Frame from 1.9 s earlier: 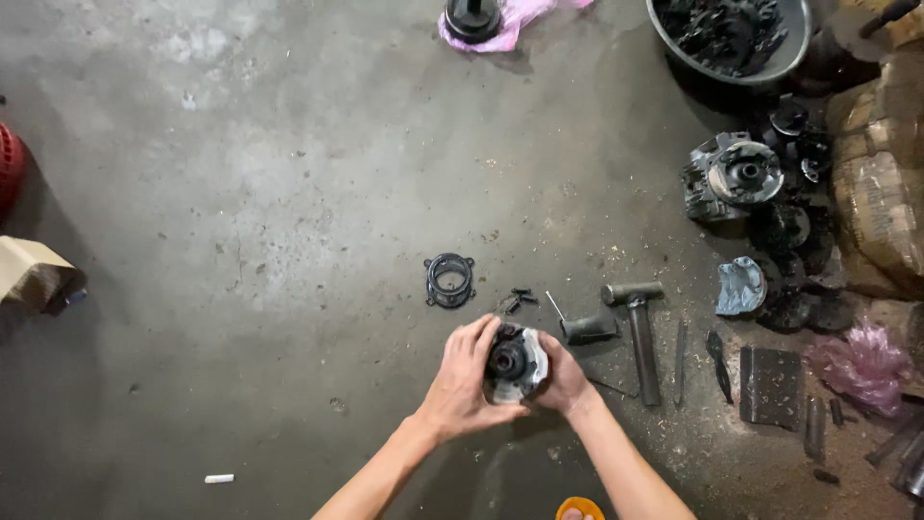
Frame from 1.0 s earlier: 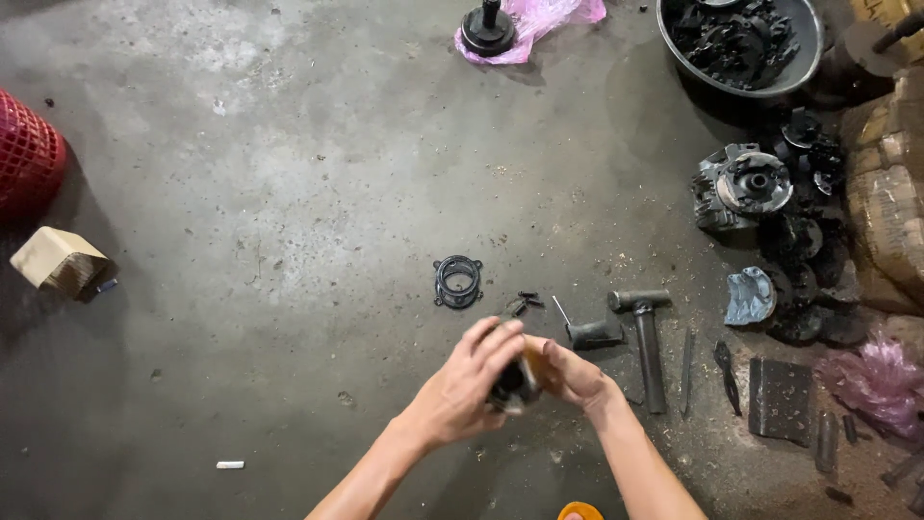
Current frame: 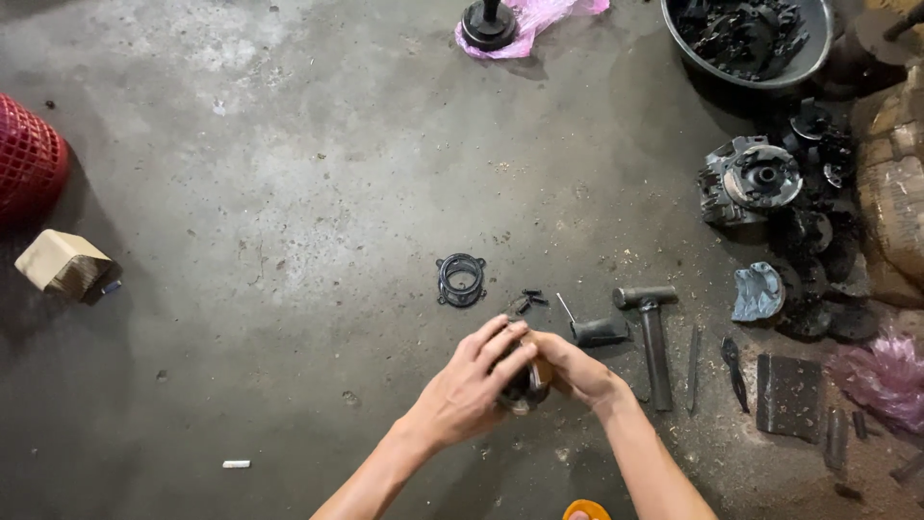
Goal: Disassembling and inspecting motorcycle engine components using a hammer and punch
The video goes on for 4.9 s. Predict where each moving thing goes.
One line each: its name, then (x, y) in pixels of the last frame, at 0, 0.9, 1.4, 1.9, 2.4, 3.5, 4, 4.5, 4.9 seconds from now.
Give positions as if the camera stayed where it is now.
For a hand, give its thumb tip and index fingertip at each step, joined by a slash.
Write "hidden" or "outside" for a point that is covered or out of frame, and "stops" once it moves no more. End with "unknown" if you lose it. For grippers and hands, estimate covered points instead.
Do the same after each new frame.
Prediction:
round centrifugal clutch assembly: (524, 376) (469, 339) (470, 337) (482, 339) stops
black-handled pliers: (733, 370) (733, 370) (733, 370) (733, 370) (735, 353) (553, 295) (511, 338) (540, 320) (516, 336)
small black spring: (539, 300) (539, 297) (539, 338) (524, 296) (503, 241) (479, 277) (483, 286) stops
left hand: (505, 397)/(536, 342) (465, 381)/(478, 316) (478, 382)/(482, 353) (479, 383)/(493, 353) (502, 254)/(510, 238) (479, 287)/(478, 265) (475, 290)/(480, 274) stops
right hand: (531, 349)/(509, 336) (555, 308)/(550, 300) (537, 346)/(534, 336) (512, 377)/(506, 355) (720, 337)/(730, 337) (530, 309)/(520, 308) (494, 336)/(501, 366) (502, 339)/(517, 336) (501, 339)/(493, 366)

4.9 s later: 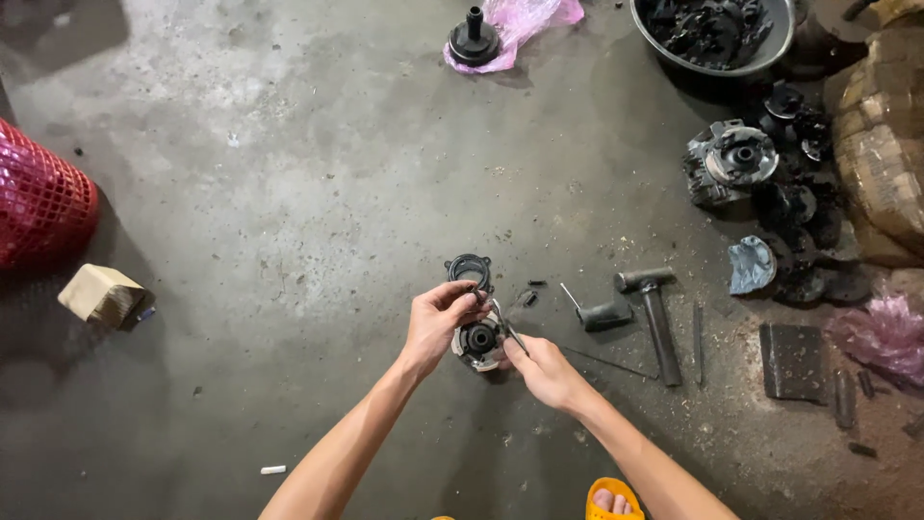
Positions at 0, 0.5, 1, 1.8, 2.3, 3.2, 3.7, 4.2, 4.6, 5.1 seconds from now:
left hand: (470, 296)/(472, 284) (478, 313)/(481, 297) (478, 322)/(490, 311) (481, 319)/(489, 313) (486, 311)/(495, 305) (476, 299)/(476, 288) (473, 313)/(479, 298) (478, 325)/(489, 315) (484, 325)/(492, 321) (488, 326)/(498, 324)
right hand: (502, 340)/(497, 367) (503, 341)/(508, 371) (503, 346)/(517, 376) (494, 363)/(500, 381) (492, 350)/(494, 372) (501, 339)/(496, 366) (505, 350)/(499, 365) (506, 346)/(518, 377) (492, 371)/(502, 388) (492, 375)/(503, 386)

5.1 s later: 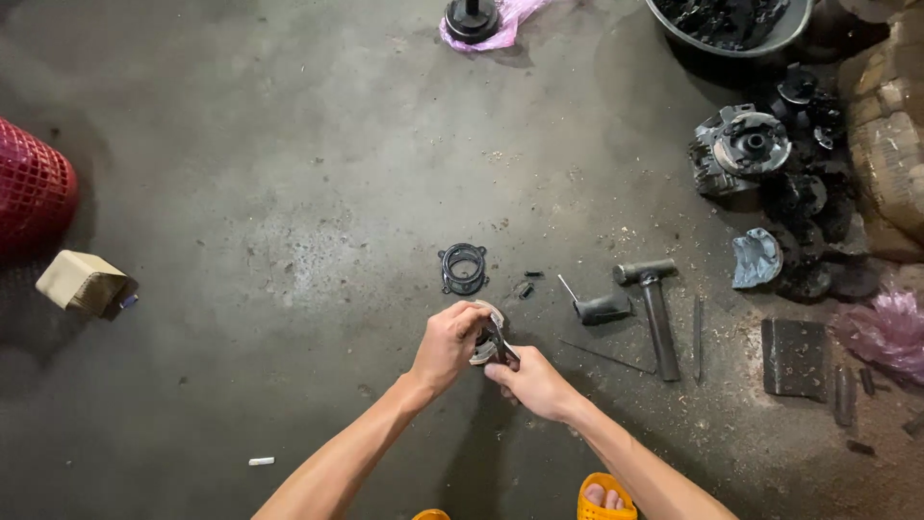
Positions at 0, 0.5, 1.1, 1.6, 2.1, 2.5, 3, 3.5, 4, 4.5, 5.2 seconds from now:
black-handled pliers: (500, 342) (531, 305) (526, 289) (529, 306) (503, 334) (499, 334) (500, 332) (495, 338) (498, 342) (495, 339) (495, 333)
small black spring: (525, 290) (525, 290) (501, 299) (459, 286) (472, 300) (474, 309) (465, 301) (456, 294) (448, 287) (458, 293) (467, 299)
left hand: (483, 320)/(494, 318) (430, 309)/(421, 304) (510, 318)/(506, 295) (468, 299)/(468, 280) (474, 308)/(474, 290) (468, 319)/(479, 306) (476, 317)/(484, 307) (476, 314)/(483, 309) (442, 301)/(456, 279) (461, 304)/(460, 289) (470, 309)/(470, 290)
right hand: (487, 369)/(498, 381) (537, 317)/(529, 307) (514, 297)/(525, 316) (518, 315)/(507, 327) (498, 340)/(497, 367) (499, 340)/(520, 371) (490, 343)/(499, 373) (482, 364)/(489, 374) (494, 352)/(492, 380) (486, 343)/(489, 374) (492, 339)/(503, 369)

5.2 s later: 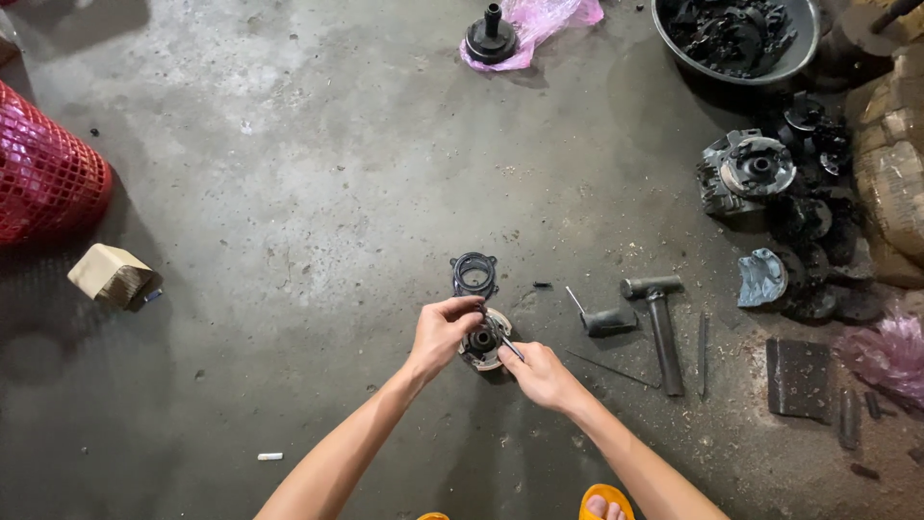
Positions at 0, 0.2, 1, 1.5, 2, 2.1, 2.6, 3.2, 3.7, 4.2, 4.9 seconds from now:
black-handled pliers: (507, 342) (508, 344) (505, 345) (505, 349) (504, 349) (513, 349) (540, 293) (558, 306) (506, 350) stops
small black spring: (481, 308) (482, 313) hidden hidden hidden hidden hidden (424, 298) stops
small black spring: (541, 285) (541, 285) (541, 285) (541, 285) (541, 285) (541, 285) (511, 291) (474, 298) (472, 302) (478, 316) hidden
left hand: (483, 318)/(483, 299) (476, 325)/(487, 309) (482, 333)/(492, 319) (485, 328)/(494, 321) (484, 326)/(493, 320) (475, 316)/(482, 312) (464, 315)/(463, 301) (475, 307)/(472, 293) (471, 309)/(470, 294) (475, 328)/(485, 315) (481, 326)/(490, 317)
right hand: (503, 349)/(513, 378) (506, 352)/(516, 379) (507, 353)/(523, 383) (492, 381)/(502, 389) (494, 369)/(498, 384) (511, 355)/(508, 375) (530, 310)/(534, 310) (544, 308)/(527, 318) (494, 352)/(501, 377) (501, 354)/(513, 382) (498, 353)/(503, 380)

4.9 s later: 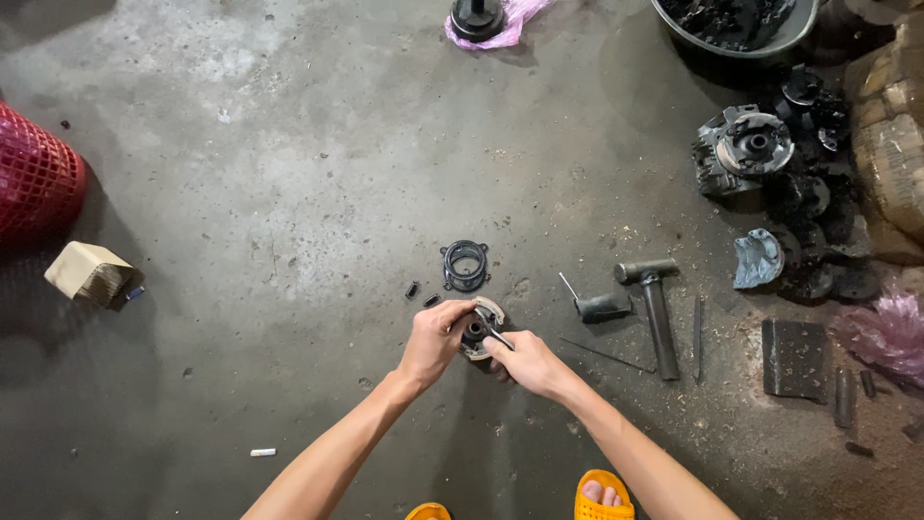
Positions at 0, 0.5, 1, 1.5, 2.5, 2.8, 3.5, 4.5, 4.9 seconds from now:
black-handled pliers: (495, 334) (491, 335) (494, 339) (496, 339) (491, 339) (493, 340) (490, 346) (518, 298) (491, 314)
small black spring: hidden hidden (456, 295) (462, 299) hidden hidden hidden (491, 321) (449, 355)
left hand: (469, 316)/(478, 307) (468, 311)/(477, 304) (454, 299)/(463, 289) (461, 306)/(460, 297) (468, 322)/(476, 314) (471, 324)/(479, 315) (471, 321)/(478, 318) (476, 340)/(484, 331) (450, 362)/(447, 361)
right hand: (487, 343)/(493, 369) (483, 362)/(479, 364) (494, 346)/(486, 377) (489, 345)/(482, 371) (492, 347)/(509, 377) (486, 348)/(497, 379) (481, 371)/(490, 384) (500, 318)/(501, 315) (487, 323)/(488, 317)

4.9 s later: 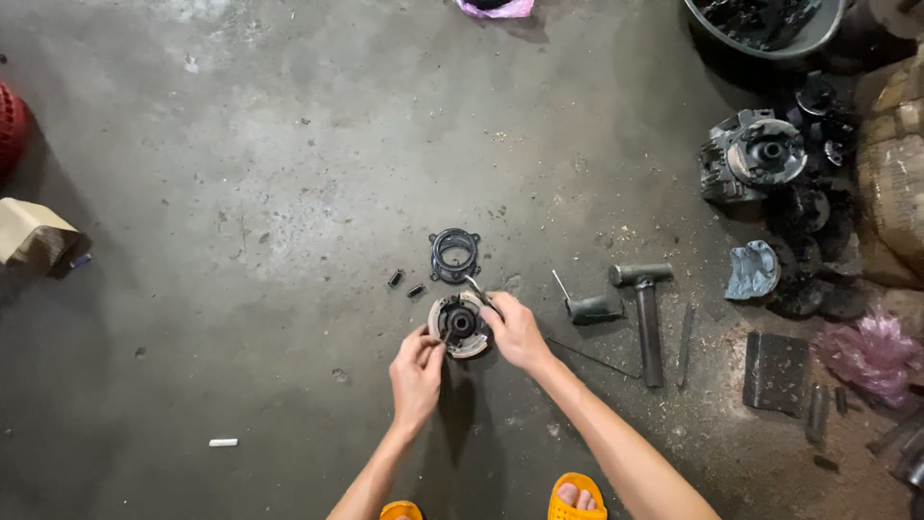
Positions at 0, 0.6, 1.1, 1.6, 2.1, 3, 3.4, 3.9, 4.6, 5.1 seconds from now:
round centrifugal clutch assembly: (461, 324) (472, 321) (474, 321) (486, 321) (466, 309) stops
black-handled pliers: (485, 299) (540, 319) (510, 334) (545, 297) (512, 364) (505, 352) (543, 313) (512, 329) (524, 302) (519, 364)
small black spring: (416, 290) (416, 290) (416, 290) (416, 290) (433, 309) (467, 344) hidden hidden hidden hidden
left hand: (441, 348)/(438, 346) (485, 346)/(481, 344) (488, 348)/(485, 339) (474, 351)/(465, 324) (421, 301)/(417, 279) (477, 356)/(484, 351) (478, 339)/(476, 333) (484, 342)/(482, 333) (465, 361)/(447, 327) (412, 294)/(403, 272)
right hand: (481, 309)/(481, 302) (531, 319)/(529, 313) (493, 322)/(496, 336) (528, 299)/(519, 293) (502, 358)/(491, 347) (491, 342)/(491, 342) (538, 296)/(527, 307) (497, 310)/(495, 322) (512, 305)/(507, 286) (508, 356)/(500, 348)

